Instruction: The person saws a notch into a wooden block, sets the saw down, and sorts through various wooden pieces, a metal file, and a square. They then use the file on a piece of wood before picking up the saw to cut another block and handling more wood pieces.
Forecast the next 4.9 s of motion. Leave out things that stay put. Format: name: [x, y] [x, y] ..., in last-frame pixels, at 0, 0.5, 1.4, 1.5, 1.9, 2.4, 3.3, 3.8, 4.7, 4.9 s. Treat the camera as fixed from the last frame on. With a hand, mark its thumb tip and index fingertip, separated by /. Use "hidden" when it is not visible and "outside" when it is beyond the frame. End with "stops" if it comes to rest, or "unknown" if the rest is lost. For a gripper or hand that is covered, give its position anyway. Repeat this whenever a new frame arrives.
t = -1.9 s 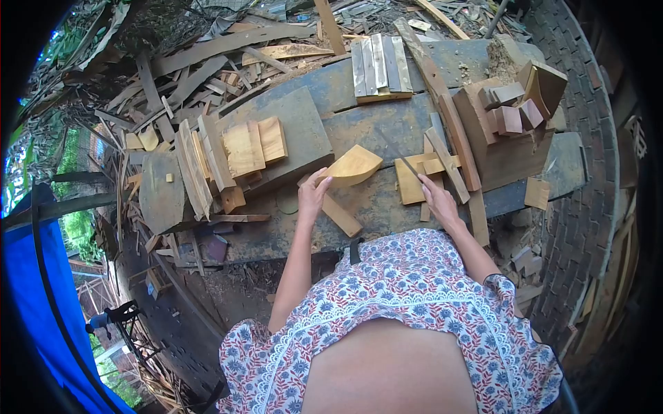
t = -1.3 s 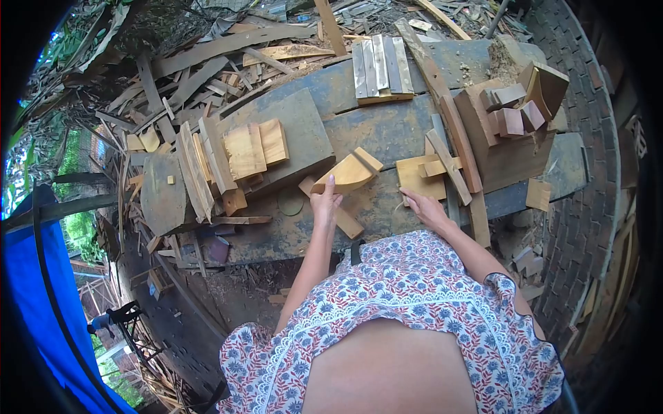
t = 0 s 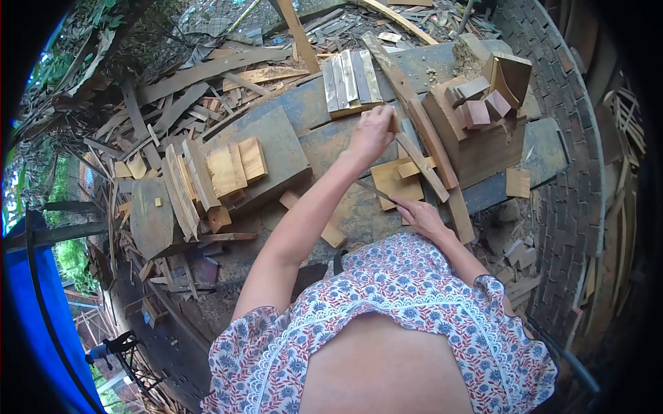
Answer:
long flat metal file: [373, 189] [392, 203] [356, 166] [358, 164] [311, 182] [308, 185] [337, 175] [315, 182] [362, 197] [385, 203]
curved yellow wooden wedge: [394, 122] [409, 144] stops
wide wooden block with jagged edge: [226, 170] [226, 170] [222, 168] [224, 163] [280, 174] [279, 173] [282, 182] [285, 182] [377, 129] [427, 129]
left hand: [391, 133]/[390, 113] [428, 155]/[424, 138] [221, 177]/[228, 178] [221, 177]/[228, 179] [266, 184]/[277, 191] [268, 188]/[276, 192] [264, 193]/[280, 194] [285, 195]/[274, 188] [373, 144]/[364, 129] [419, 147]/[429, 130]
right hand: [401, 210]/[392, 197] [402, 213]/[395, 200] [398, 200]/[392, 186] [401, 199]/[395, 184] [367, 205]/[355, 191] [361, 202]/[348, 188] [373, 195]/[364, 181] [359, 202]/[348, 190] [389, 213]/[382, 203] [395, 211]/[389, 201]

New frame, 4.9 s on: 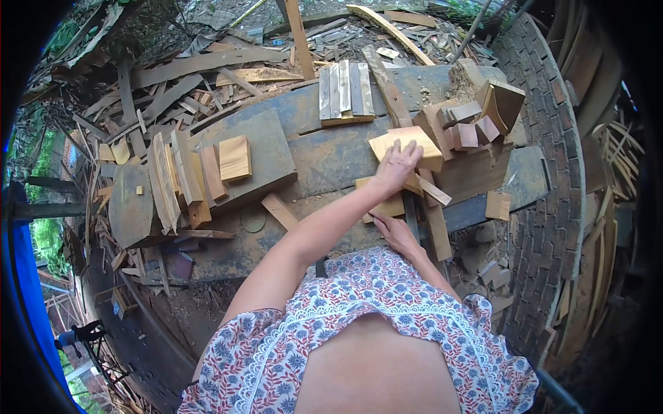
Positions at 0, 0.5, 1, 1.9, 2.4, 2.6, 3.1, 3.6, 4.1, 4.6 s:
long flat metal file: [369, 214] [348, 191] [335, 181] [286, 181] [316, 169] [291, 180] [325, 150] [303, 192] [317, 179] [299, 179]
wide wooden block with jagged edge: [416, 147] [423, 161] stops
thick yellow wooden block: [235, 158] [235, 158] [232, 155] [265, 175] [261, 173] [262, 169] [260, 169] [261, 181] [267, 181] [267, 181]
left hand: [407, 163]/[419, 147] [266, 154]/[273, 156] [234, 163]/[245, 166] [257, 190]/[263, 189] [255, 183]/[251, 182] [265, 183]/[252, 176] [265, 180]/[254, 174] [263, 192]/[252, 189] [262, 196]/[257, 183] [253, 200]/[259, 183]
right hand: [378, 223]/[372, 212] [376, 214]/[371, 203] [372, 215]/[367, 203] [328, 209]/[319, 197] [340, 193]/[334, 178] [340, 204]/[330, 188] [352, 180]/[346, 164] [340, 199]/[334, 191] [358, 196]/[351, 187] [350, 193]/[341, 184]

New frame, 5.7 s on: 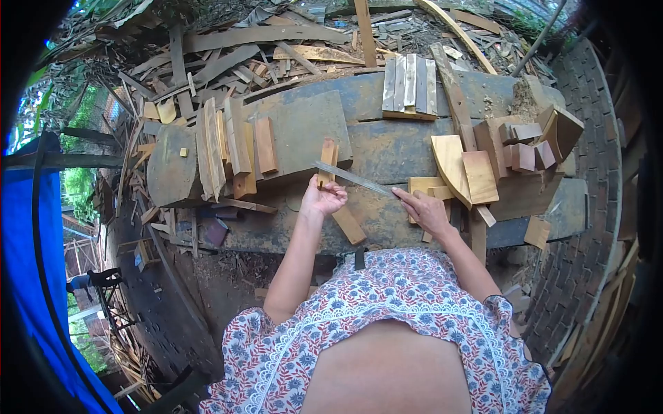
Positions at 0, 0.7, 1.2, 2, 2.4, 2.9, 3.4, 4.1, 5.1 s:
long flat metal file: [355, 179] [429, 137] [515, 167] [372, 198] [297, 180] [308, 162] [287, 184] [283, 176] [264, 171]
thick yellow wooden block: [327, 161] [384, 156] [477, 181] stops
small reddish wooden slat: [266, 145] [266, 145] [266, 145] [258, 143] [286, 162] [280, 159] [278, 162] [268, 163] [250, 169]
left hand: [319, 173]/[324, 186] [370, 161]/[384, 182] [472, 188]/[461, 191] [273, 162]/[256, 153] [271, 165]/[283, 165] [266, 157]/[281, 167] [271, 165]/[288, 174] [269, 168]/[279, 171] [256, 165]/[276, 171]
right hand: [404, 203]/[397, 188] [451, 190]/[452, 172] [505, 230]/[512, 215] [375, 231]/[381, 213] [316, 233]/[316, 215] [332, 203]/[328, 186] [319, 210]/[314, 195] [315, 208]/[308, 194] [292, 205]/[288, 191]

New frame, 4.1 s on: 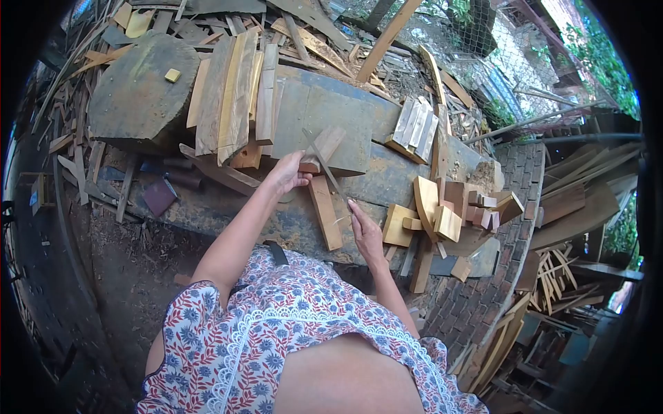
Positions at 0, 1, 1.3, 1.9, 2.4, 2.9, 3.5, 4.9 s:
long flat metal file: [326, 169] [305, 153] [337, 156] [404, 224] [377, 216] [390, 222] [353, 179] [354, 166]
small reddish wooden slat: [322, 149] [312, 148] [309, 154] [381, 223] [376, 222] stops
long tapered brown wooden block: [325, 212] [325, 212] [325, 212] [325, 212] [327, 216] [349, 197] [331, 147] [323, 145]
left hand: [302, 150]/[310, 158] [295, 141]/[313, 158] [293, 147]/[308, 164] [375, 238]/[370, 220] [332, 184]/[306, 181] [354, 192]/[337, 167] [317, 163]/[313, 131] [294, 129]/[294, 136]
right hand: [356, 215]/[354, 198] [329, 204]/[328, 187] [352, 203]/[353, 189] [397, 251]/[403, 241] [375, 242]/[378, 232] [387, 248]/[392, 237] [369, 230]/[368, 214] [355, 211]/[358, 196]

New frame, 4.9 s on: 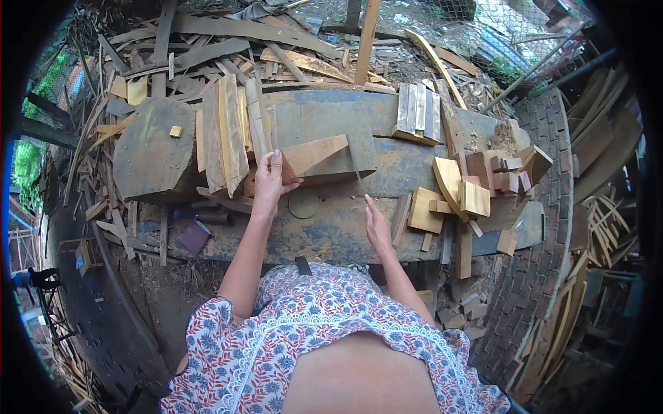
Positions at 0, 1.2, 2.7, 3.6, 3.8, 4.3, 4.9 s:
long flat metal file: [355, 166] [365, 176] [364, 178] [417, 185] [471, 186] [444, 193] [382, 188]
long tapered brown wooden block: [312, 155] [329, 168] [325, 167] [353, 186] [404, 202] [422, 207] [422, 207]
left hand: [276, 149]/[283, 155] [300, 187]/[300, 150] [306, 175]/[289, 142] [327, 198]/[342, 168] [398, 190]/[393, 171] [396, 166]/[375, 162] [259, 156]/[271, 159]
right hand: [367, 209]/[367, 193] [393, 222]/[388, 206] [380, 223]/[379, 205] [428, 224]/[426, 211] [469, 223]/[472, 211] [446, 229]/[449, 216] [393, 223]/[394, 206]

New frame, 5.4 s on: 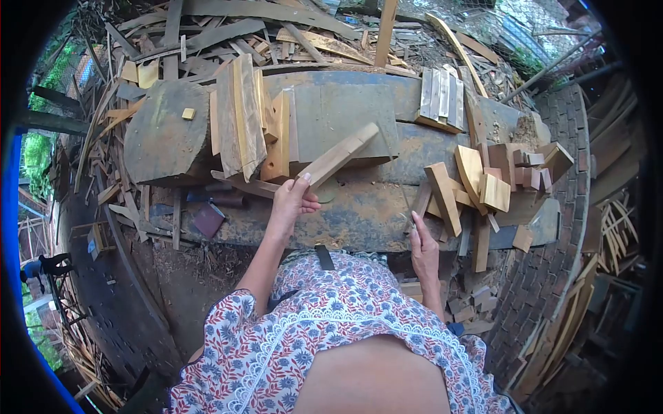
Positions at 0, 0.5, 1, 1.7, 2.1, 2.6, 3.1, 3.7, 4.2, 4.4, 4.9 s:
long flat metal file: [397, 174] [381, 174] [392, 171] [376, 170] [393, 167] [354, 168] [383, 173] [347, 169] [379, 176] [372, 170] [362, 164]
long gray-brown wooden piece: [336, 157] [343, 166] [333, 155] [342, 159] [342, 163] [341, 151] [329, 143] [326, 156] [319, 159] [321, 159] [332, 153]
left hand: [302, 172]/[309, 185] [310, 170]/[306, 185] [307, 160]/[293, 171] [323, 177]/[306, 152] [321, 170]/[316, 150] [327, 169]/[322, 139] [305, 157]/[295, 129] [299, 176]/[282, 131] [294, 159]/[276, 138] [299, 162]/[284, 138] [313, 173]/[306, 145]
right hand: [415, 230]/[418, 212] [407, 221]/[406, 205] [410, 221]/[411, 206] [404, 221]/[403, 205] [412, 219]/[413, 204] [396, 231]/[394, 211] [400, 216]/[399, 205] [389, 225]/[386, 207] [398, 217]/[397, 205] [393, 218]/[392, 204] [389, 208]/[388, 194]

